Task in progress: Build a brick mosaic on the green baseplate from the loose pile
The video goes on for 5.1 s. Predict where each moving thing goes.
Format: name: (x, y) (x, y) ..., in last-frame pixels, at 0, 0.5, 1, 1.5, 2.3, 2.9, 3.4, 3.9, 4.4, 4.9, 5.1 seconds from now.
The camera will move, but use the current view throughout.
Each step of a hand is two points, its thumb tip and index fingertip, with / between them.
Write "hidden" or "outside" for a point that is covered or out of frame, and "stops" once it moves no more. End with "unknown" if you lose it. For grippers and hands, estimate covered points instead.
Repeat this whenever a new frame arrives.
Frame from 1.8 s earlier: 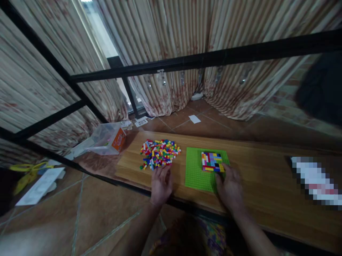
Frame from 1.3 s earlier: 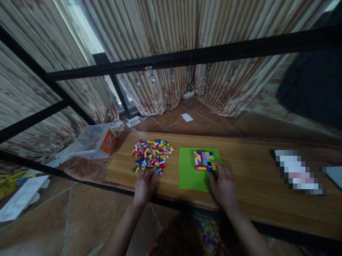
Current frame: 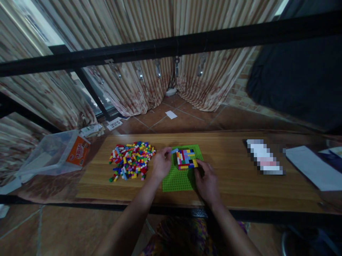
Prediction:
light blue long brick: (174, 151) (182, 150) (182, 150) (183, 150) (183, 150) (180, 151) stops
left hand: (169, 154)/(172, 149) (177, 151)/(183, 148) (177, 152)/(183, 149) (180, 151)/(184, 150) (180, 151)/(183, 151) (154, 172)/(156, 165) (136, 179)/(133, 175) (132, 174)/(134, 169) (139, 168)/(137, 169) (143, 166)/(144, 165) (144, 165)/(147, 162)

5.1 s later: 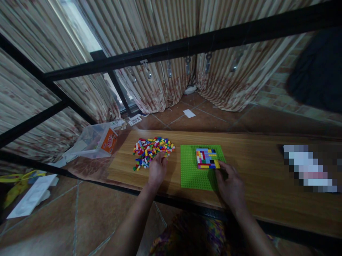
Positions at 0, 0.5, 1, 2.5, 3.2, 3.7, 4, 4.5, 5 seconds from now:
small red brick: hidden hidden hidden hidden hidden (163, 164) (163, 164) (190, 158) (204, 155)
left hand: (164, 158)/(167, 156) (165, 157)/(167, 155) (193, 153)/(197, 152) (190, 162)/(195, 154) (155, 170)/(157, 168) (163, 168)/(163, 162) (163, 166)/(164, 164) (191, 161)/(191, 159) (206, 156)/(206, 155)

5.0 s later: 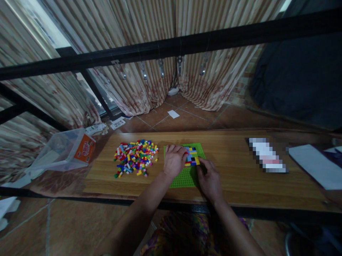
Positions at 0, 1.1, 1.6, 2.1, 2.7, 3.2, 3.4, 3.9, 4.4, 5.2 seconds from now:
small yellow brick: hidden hidden hidden hidden hidden hidden hidden (150, 176) (158, 172) (188, 151)
left hand: (187, 155)/(187, 154) (186, 154)/(187, 153) (185, 156)/(187, 152) (181, 163)/(183, 154) (135, 181)/(137, 177) (139, 175)/(140, 175) (139, 176)/(138, 176) (151, 179)/(148, 179) (149, 174)/(151, 174) (150, 168)/(154, 165)
right hand: (200, 167)/(197, 159) (199, 166)/(197, 159) (199, 167)/(197, 160) (199, 167)/(198, 160) (198, 169)/(199, 161) (198, 169)/(199, 161) (199, 168)/(200, 161) (151, 178)/(148, 172) (160, 175)/(157, 172) (189, 151)/(188, 152)

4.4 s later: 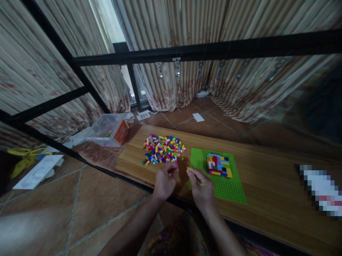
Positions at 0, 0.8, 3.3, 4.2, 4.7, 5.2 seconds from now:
small yellow brick: (188, 169) (220, 158) hidden hidden hidden hidden
left hand: (177, 169)/(178, 170) (177, 164)/(181, 162) (153, 166)/(156, 161) (149, 135)/(149, 132) (154, 139)/(157, 135) (155, 140)/(159, 136)
right hand: (190, 173)/(186, 170) (223, 158)/(219, 158) unknown

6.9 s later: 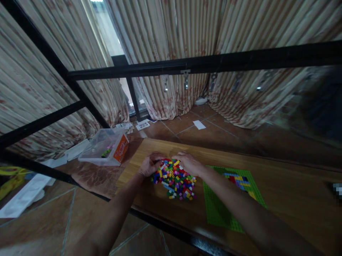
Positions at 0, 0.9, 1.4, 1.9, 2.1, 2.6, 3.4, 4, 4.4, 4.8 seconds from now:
long yellow brick: hidden (248, 212) (260, 188) (246, 175) (246, 177) (250, 189) (235, 180) (235, 179) stops
red brick: hidden hidden hidden (185, 178) (204, 188) (225, 178) hidden hidden hidden (218, 184)
left hand: (163, 162)/(167, 160) (164, 161)/(165, 161) (165, 159)/(165, 159) (186, 183)/(185, 178) (205, 195)/(206, 189) (227, 183)/(228, 180) (224, 186)/(225, 179) (225, 192)/(232, 183) (224, 194)/(232, 181) (219, 188)/(223, 180)
right hand: (181, 163)/(171, 160) (252, 218)/(242, 208) (268, 194)/(257, 185) (249, 178)/(241, 175) (251, 180)/(244, 175) (258, 197)/(248, 188) (239, 185)/(235, 181) (235, 187)/(229, 182) (236, 184)/(231, 180) (234, 184)/(228, 181)

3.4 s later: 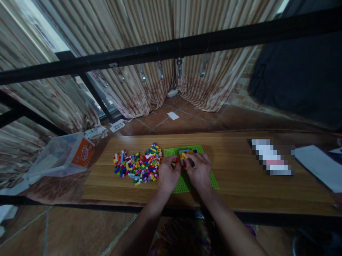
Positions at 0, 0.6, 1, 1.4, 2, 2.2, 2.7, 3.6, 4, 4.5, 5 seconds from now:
red brick: hidden hidden hidden (174, 163) (186, 163) hidden hidden (187, 168) stops
left hand: (177, 163)/(178, 158) (178, 167)/(184, 159) (178, 169)/(184, 157) (174, 166)/(178, 158) (182, 160)/(183, 155) (186, 160)/(185, 155) (186, 160)/(183, 154) (182, 155)/(184, 153) (182, 155)/(183, 154) (130, 183)/(133, 177) (124, 159)/(124, 159)
right hand: (186, 159)/(184, 156) (184, 161)/(181, 159) (185, 159)/(182, 157) (184, 159)/(182, 158) (189, 162)/(184, 159) (189, 163)/(184, 160) (190, 163)/(184, 160) (190, 164)/(185, 161) (190, 164)/(184, 161) (191, 171)/(187, 166) (186, 182)/(183, 177)

